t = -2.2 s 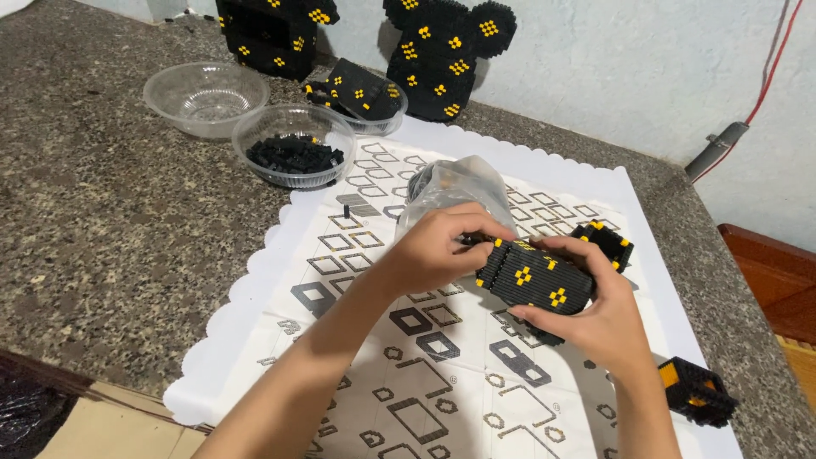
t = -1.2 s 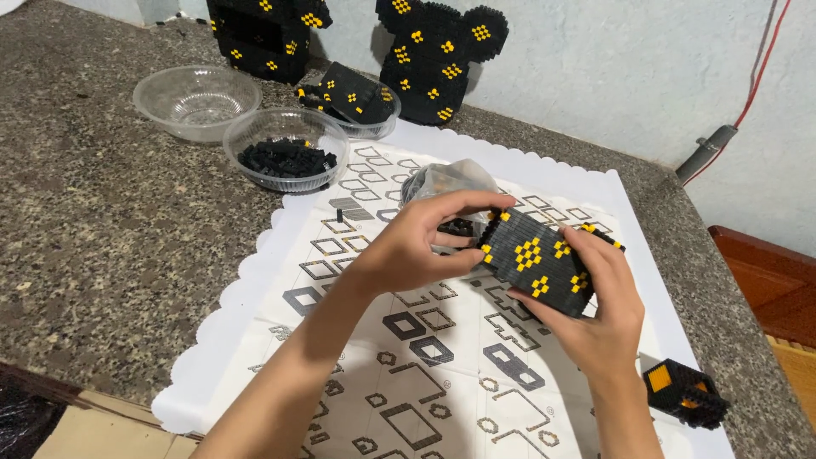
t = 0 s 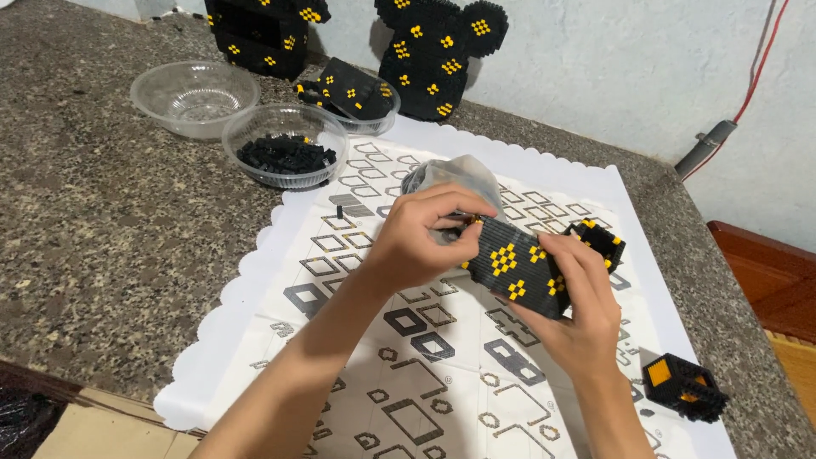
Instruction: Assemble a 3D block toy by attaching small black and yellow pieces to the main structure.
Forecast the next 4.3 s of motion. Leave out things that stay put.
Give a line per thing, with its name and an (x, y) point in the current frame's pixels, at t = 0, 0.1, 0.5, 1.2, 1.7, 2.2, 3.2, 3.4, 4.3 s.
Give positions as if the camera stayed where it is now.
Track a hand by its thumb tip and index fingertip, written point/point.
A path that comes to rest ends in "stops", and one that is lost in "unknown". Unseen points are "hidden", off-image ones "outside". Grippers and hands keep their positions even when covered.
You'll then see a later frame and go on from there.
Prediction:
black and yellow block leg: (519, 268) (518, 267) (515, 266) (507, 252) (526, 262) (523, 263) (524, 253) (534, 253) (477, 262)
left hand: (473, 229)/(492, 217) (474, 228)/(493, 216) (478, 217)/(493, 203) (469, 226)/(490, 180) (464, 249)/(504, 211) (465, 246)/(502, 225) (477, 217)/(489, 210) (473, 218)/(493, 212) (450, 194)/(466, 180)
right hand: (503, 291)/(545, 241) (503, 293)/(546, 242) (511, 290)/(544, 242) (510, 318)/(539, 220) (535, 263)/(576, 214) (533, 266)/(572, 218) (522, 274)/(593, 233) (519, 281)/(601, 254) (479, 284)/(533, 252)

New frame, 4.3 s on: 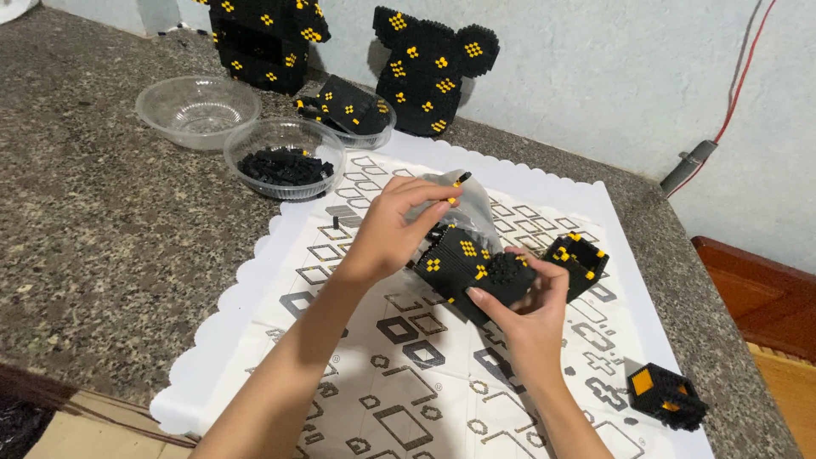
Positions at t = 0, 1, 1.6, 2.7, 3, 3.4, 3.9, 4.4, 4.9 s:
black and yellow block leg: (472, 272) (468, 283) (479, 293) (487, 300) (488, 300) (487, 299) (496, 299) (496, 302) (507, 299)
thin black and yellow block frame: (455, 189) (475, 202) (482, 225) (503, 246) (510, 257) (510, 260) (508, 250) (487, 225) (501, 231)
left hand: (447, 206)/(462, 193) (450, 215)/(455, 182) (476, 252)/(487, 201) (514, 272)/(489, 247) (505, 258)/(489, 260) (503, 261)/(497, 251) (511, 272)/(506, 224) (502, 258)/(474, 199) (492, 256)/(483, 199)
right hand: (474, 294)/(526, 263) (454, 324)/(498, 278) (478, 297)/(518, 233) (506, 288)/(535, 232) (504, 286)/(526, 235) (509, 281)/(524, 236) (514, 278)/(535, 238) (527, 274)/(535, 240) (493, 308)/(515, 266)

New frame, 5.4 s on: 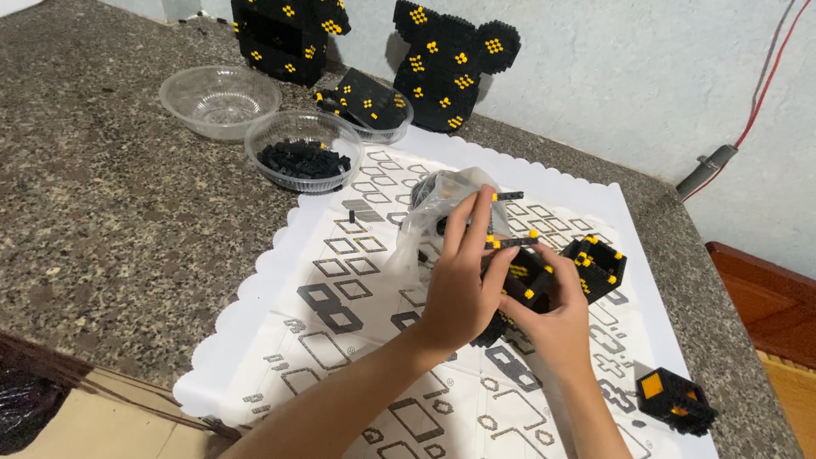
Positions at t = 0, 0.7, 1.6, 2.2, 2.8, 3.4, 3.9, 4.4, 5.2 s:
black and yellow block leg: (518, 288) (506, 292) (504, 287) (504, 292) (505, 293) (501, 299) stops
black and yellow block leg: (593, 269) (593, 269) (581, 296) (556, 309) stops
thin black and yellow block frame: (509, 223) (494, 216) (509, 224) (511, 227) (513, 230) (519, 254) stops
left hand: (512, 245)/(489, 184) (502, 235)/(471, 183) (518, 249)/(498, 196) (520, 249)/(500, 195) (521, 252)/(504, 199) (520, 277)/(516, 230) (524, 291)/(517, 231) stops
right hand: (490, 300)/(535, 247) (491, 296)/(537, 242) (655, 248)/(644, 250) (609, 256)/(596, 259) (613, 253)/(588, 253) (678, 335)/(691, 365) unknown

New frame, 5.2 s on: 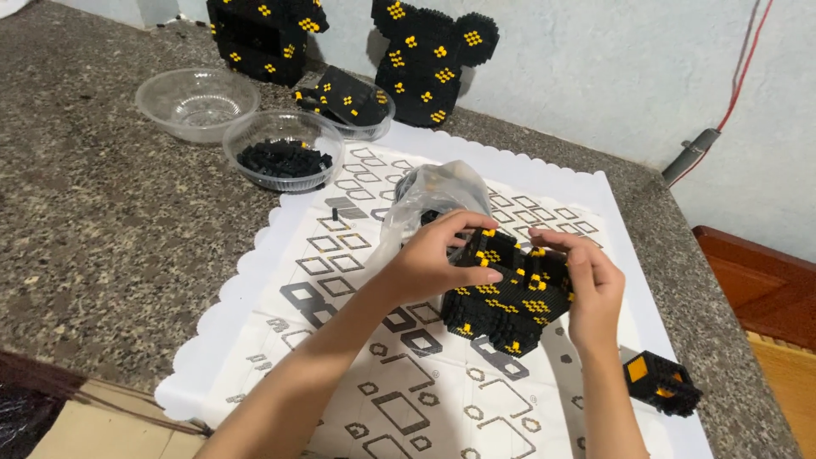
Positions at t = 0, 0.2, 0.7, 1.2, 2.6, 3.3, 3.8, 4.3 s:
right hand: (577, 243)/(544, 237) (580, 241)/(547, 242) (594, 239)/(543, 242) (601, 241)/(543, 241) (506, 279)/(516, 263) (512, 270)/(519, 257) (508, 275)/(516, 260) (509, 278)/(515, 264)

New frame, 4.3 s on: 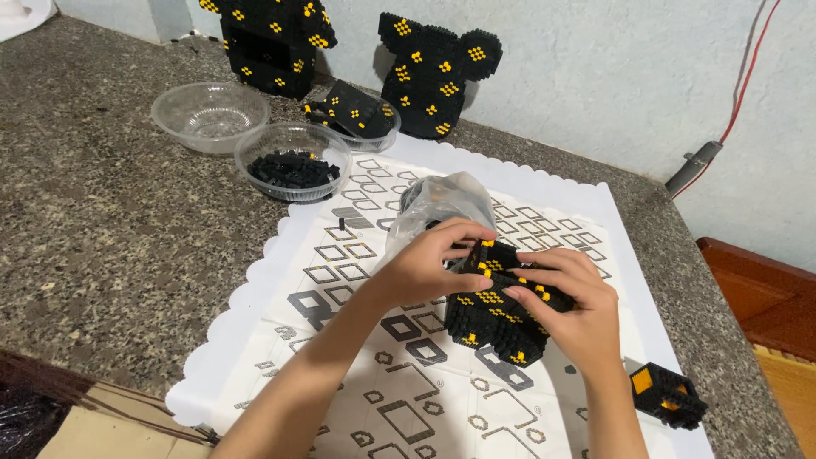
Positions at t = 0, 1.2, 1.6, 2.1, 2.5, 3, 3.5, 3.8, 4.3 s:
left hand: (497, 287)/(493, 238) (506, 272)/(509, 259) (512, 292)/(521, 279) (512, 283)/(516, 263) (514, 284)/(516, 246) (514, 284)/(533, 270) (507, 291)/(531, 275) (485, 240)/(501, 227) (361, 219)/(369, 208)
right hand: (509, 287)/(514, 273) (504, 301)/(527, 250) (501, 307)/(521, 252) (512, 293)/(524, 248) (517, 298)/(527, 248) (513, 301)/(521, 263) (502, 300)/(518, 268) (505, 296)/(520, 262) (516, 296)/(527, 258)

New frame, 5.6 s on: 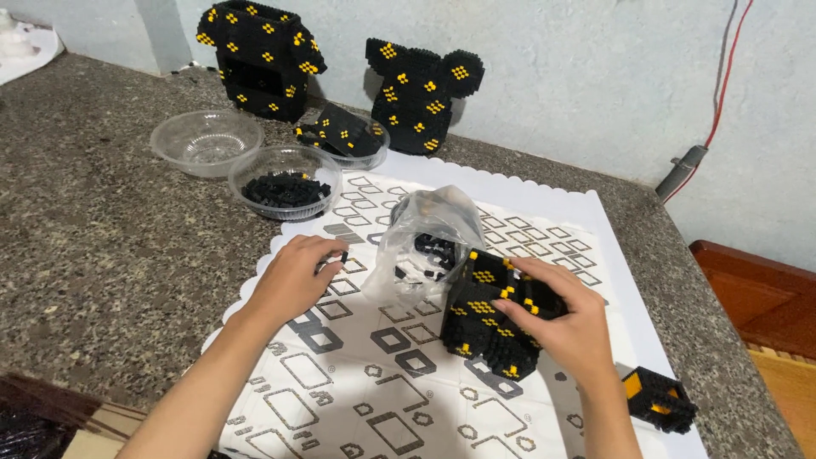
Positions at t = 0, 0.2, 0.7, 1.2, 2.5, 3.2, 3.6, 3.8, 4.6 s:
black and yellow block leg: (476, 303) (486, 301) (491, 302) (511, 304) (488, 306) (502, 318) (489, 322) (489, 327) (483, 319)
black and yellow block leg: (523, 328) (533, 325) (539, 325) (558, 330) (561, 301) (589, 313) stops
small white plastic hammer: hidden hidden hidden hidden (447, 278) (463, 272) (454, 246) (493, 283) (499, 326)
left hand: (337, 264)/(346, 249) (336, 264)/(344, 250) (397, 328)/(419, 311) (373, 277)/(376, 250) (445, 289)/(422, 292) (446, 288)/(444, 295) (429, 262)/(434, 270) (453, 308)/(447, 320) (466, 343)/(463, 336)
right hand: (498, 302)/(510, 265) (509, 301)/(524, 262) (515, 302)/(528, 263) (532, 307)/(544, 266) (552, 295)/(586, 242) (506, 301)/(539, 255) (488, 310)/(511, 272) (481, 316)/(514, 268) (479, 325)/(505, 280)

